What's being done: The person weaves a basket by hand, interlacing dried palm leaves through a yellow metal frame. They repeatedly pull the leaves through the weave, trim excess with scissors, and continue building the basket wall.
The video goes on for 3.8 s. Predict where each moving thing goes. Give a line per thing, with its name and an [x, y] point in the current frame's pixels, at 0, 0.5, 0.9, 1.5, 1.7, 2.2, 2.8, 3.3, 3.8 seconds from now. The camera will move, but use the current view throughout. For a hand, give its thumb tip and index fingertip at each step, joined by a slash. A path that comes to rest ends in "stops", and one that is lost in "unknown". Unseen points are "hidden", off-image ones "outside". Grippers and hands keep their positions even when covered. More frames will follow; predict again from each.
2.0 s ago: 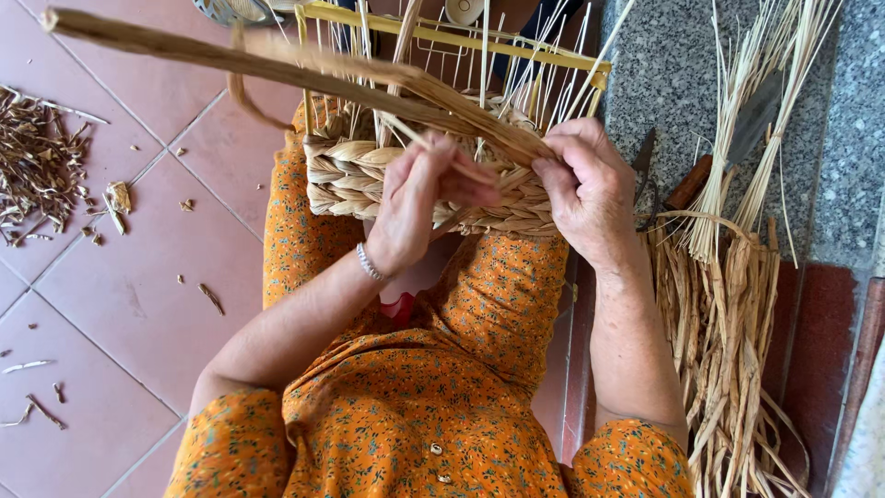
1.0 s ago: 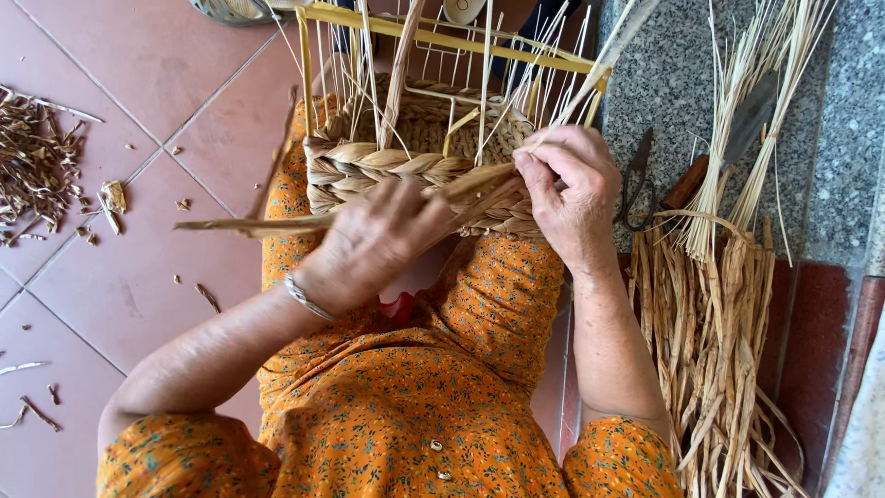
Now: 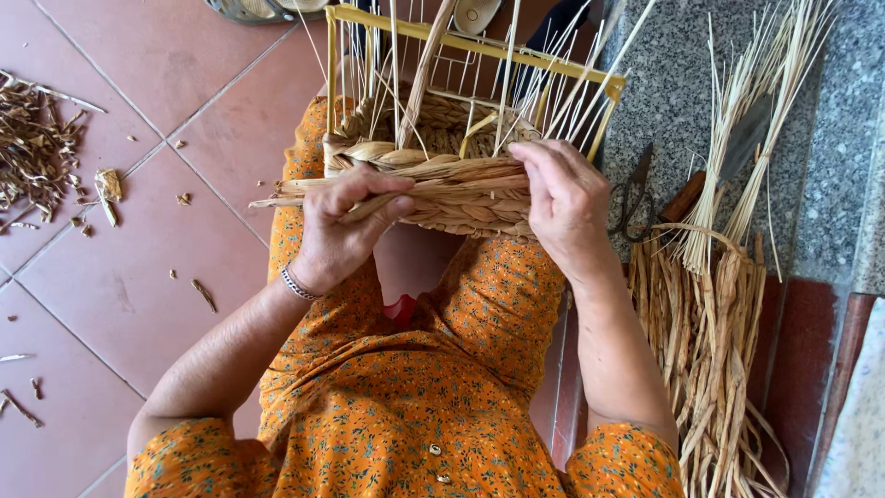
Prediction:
woven basket on yellow metal frame: [454, 149] [456, 147] [451, 152] [454, 151] [454, 149] [447, 147] [448, 134] [436, 132] [425, 124]
left hand: [411, 206]/[410, 180] [485, 145]/[475, 146] [483, 189]/[481, 182] [392, 151]/[401, 140] [409, 208]/[399, 203] [388, 147]/[351, 146] [351, 124]/[322, 128] [320, 126]/[297, 135] [294, 121]/[265, 133]
right hand: [518, 160]/[514, 156] [526, 168]/[531, 157] [516, 152]/[513, 149] [491, 157]/[501, 159] [499, 150]/[513, 158] [506, 147]/[527, 120] [575, 171]/[573, 151] [581, 169]/[562, 164] [570, 160]/[546, 160]

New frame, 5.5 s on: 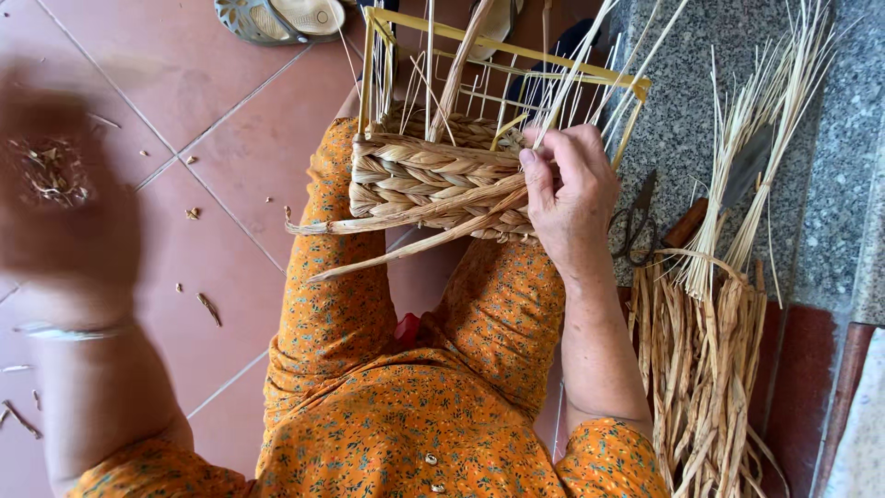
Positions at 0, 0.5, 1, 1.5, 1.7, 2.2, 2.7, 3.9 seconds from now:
left hand: [128, 123]/[109, 109] [502, 172]/[512, 154] [510, 172]/[512, 157] [431, 213]/[441, 190] [457, 166]/[464, 145] [491, 135]/[482, 134] [500, 121]/[479, 133] [482, 150]/[496, 131]
right hand: [528, 153]/[535, 141] [530, 189]/[539, 184] [541, 150]/[546, 147] [519, 161]/[509, 153] [503, 179]/[509, 161] [533, 154]/[541, 149] [535, 140]/[551, 123] [475, 160]/[499, 160]

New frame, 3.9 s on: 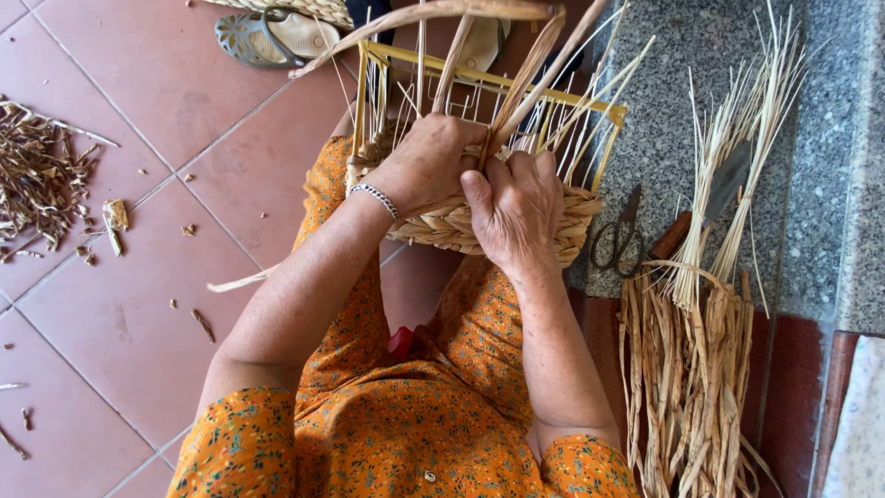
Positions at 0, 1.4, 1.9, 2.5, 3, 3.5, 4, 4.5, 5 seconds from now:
left hand: [472, 165]/[485, 147] [478, 158]/[469, 145] [452, 171]/[454, 133] [434, 176]/[430, 166] [407, 192]/[405, 188] [362, 187]/[382, 198] [288, 183]/[306, 191] [299, 218]/[310, 229] [426, 203]/[424, 186]
right hand: [464, 174]/[489, 175] [526, 163]/[526, 158] [518, 150]/[522, 154] [507, 158]/[510, 155] [509, 146]/[541, 140] [593, 199]/[580, 203] [578, 192]/[582, 199] [520, 147]/[525, 148] [509, 160]/[520, 154]

